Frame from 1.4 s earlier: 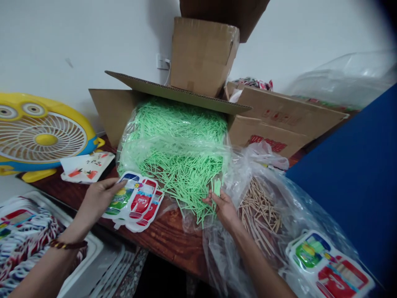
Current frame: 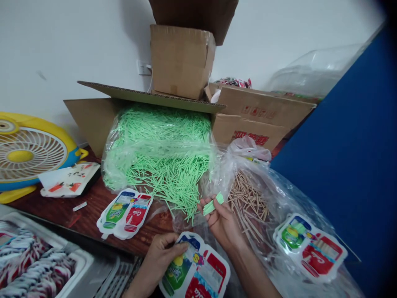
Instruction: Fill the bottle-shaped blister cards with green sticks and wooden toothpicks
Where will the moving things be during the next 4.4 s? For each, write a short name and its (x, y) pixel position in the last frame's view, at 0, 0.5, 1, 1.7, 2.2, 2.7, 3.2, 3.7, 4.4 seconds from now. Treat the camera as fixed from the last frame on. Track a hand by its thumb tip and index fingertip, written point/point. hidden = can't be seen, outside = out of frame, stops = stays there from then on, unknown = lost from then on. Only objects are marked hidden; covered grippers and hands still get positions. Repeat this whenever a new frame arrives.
bottle-shaped Sprite and Cola card: (195, 269) (201, 276) (199, 271) (196, 260) (199, 254) (200, 256) (203, 268) (213, 277) (219, 272)
bunch of green sticks: (213, 204) (210, 224) (202, 228) (191, 246) (190, 238) (192, 241) (193, 248) (203, 254) (206, 255)
left hand: (189, 243)/(186, 254) (192, 245)/(193, 258) (190, 241)/(193, 247) (190, 237)/(194, 235) (194, 248)/(198, 240) (198, 251)/(199, 247) (208, 260)/(205, 244) (219, 264)/(215, 266) (224, 265)/(214, 275)
right hand: (215, 199)/(214, 195) (213, 219)/(209, 215) (207, 227)/(199, 209) (205, 237)/(196, 228) (203, 238)/(200, 237) (206, 238)/(207, 244) (212, 247)/(213, 250) (220, 250)/(224, 260) (243, 197)/(242, 192)

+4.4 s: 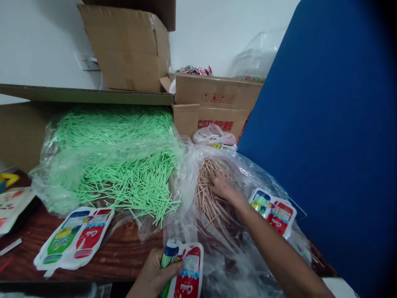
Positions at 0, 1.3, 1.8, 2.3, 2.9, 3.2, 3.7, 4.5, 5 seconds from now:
bottle-shaped Sprite and Cola card: (182, 272) hidden (173, 271) (175, 276) (177, 281) (177, 283) (183, 281) (194, 276) (195, 277)
bunch of green sticks: (167, 259) hidden (158, 259) (160, 262) (162, 264) (162, 267) (169, 262) (179, 253) (179, 254)
bunch of wooden toothpicks: hidden hidden (220, 187) (219, 196) (225, 204) (223, 204) (226, 199) (222, 218) (219, 229)

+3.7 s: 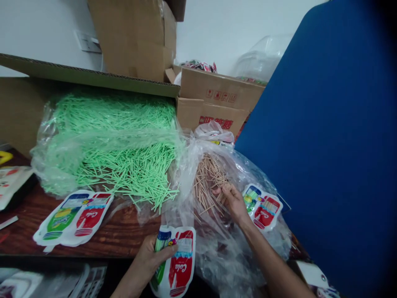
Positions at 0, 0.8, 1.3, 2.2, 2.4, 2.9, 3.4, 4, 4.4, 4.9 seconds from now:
bottle-shaped Sprite and Cola card: (181, 255) (191, 251) (192, 251) (196, 244) (197, 237) (198, 223) (196, 216) (194, 216) (198, 218) (262, 203)
bunch of green sticks: (168, 239) (179, 232) (179, 232) (184, 228) (186, 219) (186, 210) (182, 207) (181, 208) (185, 211) (252, 189)
bunch of wooden toothpicks: (222, 190) (220, 204) (216, 213) (220, 213) (211, 220) (208, 214) (206, 207) (203, 209) (207, 211) (274, 202)
right hand: (223, 188)/(219, 191) (226, 193)/(224, 193) (220, 203)/(220, 202) (220, 206)/(217, 207) (214, 205)/(209, 203) (214, 202)/(209, 199) (202, 214)/(199, 205) (203, 215)/(200, 206) (209, 214)/(207, 211) (276, 200)/(275, 199)

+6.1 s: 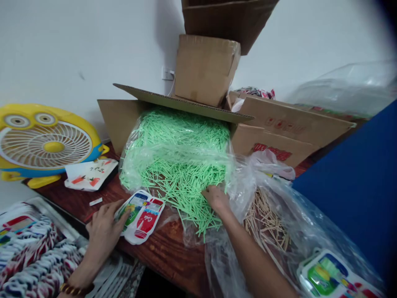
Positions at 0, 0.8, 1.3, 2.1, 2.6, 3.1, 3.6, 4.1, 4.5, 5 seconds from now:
bottle-shaped Sprite and Cola card: (140, 215) (140, 215) (138, 214) (134, 212) (174, 274) (189, 297) outside outside outside outside
bunch of green sticks: hidden hidden (210, 183) (218, 207) (219, 223) (220, 217) (227, 223) (226, 245) (241, 242) (238, 256)
right hand: (205, 192)/(206, 194) (203, 192)/(202, 192) (206, 186)/(207, 187) (213, 209)/(214, 211) (214, 223)/(211, 222) (217, 216)/(214, 220) (224, 219)/(220, 225) (224, 241)/(218, 245) (243, 236)/(240, 233) (243, 248)/(236, 245)

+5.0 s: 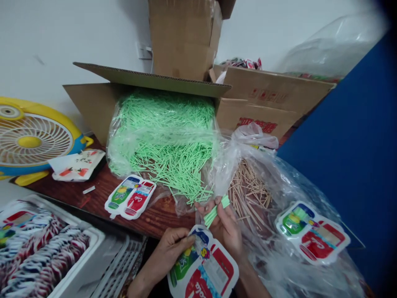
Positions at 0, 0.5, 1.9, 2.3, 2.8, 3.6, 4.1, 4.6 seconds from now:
bottle-shaped Sprite and Cola card: (203, 265) (203, 261) (202, 247) (201, 246) (199, 249) (193, 252) (198, 253) (200, 262)
bunch of green sticks: (216, 211) (207, 217) (194, 229) (194, 228) (192, 231) (184, 230) (190, 232) (193, 234)
single green stick: hidden hidden hidden hidden hidden hidden (201, 203) (194, 215)
left hand: (196, 236)/(195, 252) (195, 234)/(195, 242) (198, 235)/(200, 230) (199, 243)/(201, 236) (193, 236)/(196, 239) (184, 234)/(188, 239) (188, 236)/(193, 243) (191, 238)/(196, 241)
right hand: (220, 205)/(215, 204) (214, 215)/(206, 200) (204, 230)/(203, 231) (204, 231)/(203, 232) (202, 225)/(204, 231) (200, 199)/(198, 201) (207, 195)/(205, 190) (199, 206)/(204, 204)

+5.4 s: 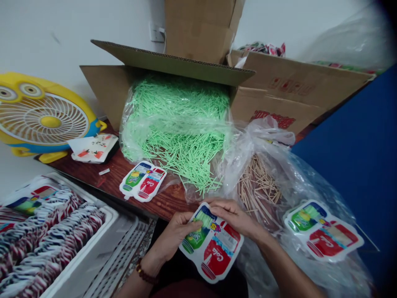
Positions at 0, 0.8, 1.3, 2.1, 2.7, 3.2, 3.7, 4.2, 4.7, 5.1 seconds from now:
bottle-shaped Sprite and Cola card: (212, 242) (213, 235) (209, 229) (221, 238) (235, 236) (229, 232) (226, 231) stops
bunch of green sticks: (203, 219) (206, 220) (203, 215) (208, 222) (223, 219) (218, 215) (215, 212) stops
bunch of wooden toothpicks: hidden hidden hidden hidden hidden hidden (268, 177) (268, 189) (265, 192) (268, 190)
left hand: (203, 223)/(208, 224) (205, 222)/(207, 225) (204, 218)/(206, 220) (228, 231)/(222, 230) (242, 229)/(233, 234) (235, 223)/(229, 228) (233, 220)/(229, 224) stops
right hand: (213, 209)/(206, 215) (215, 212)/(210, 219) (220, 215)/(215, 215) (228, 220)/(230, 226) (261, 197)/(257, 201) (271, 179)/(267, 179) (269, 177)/(263, 176) (264, 189)/(261, 188) (265, 193)/(264, 190) (272, 187)/(267, 187)

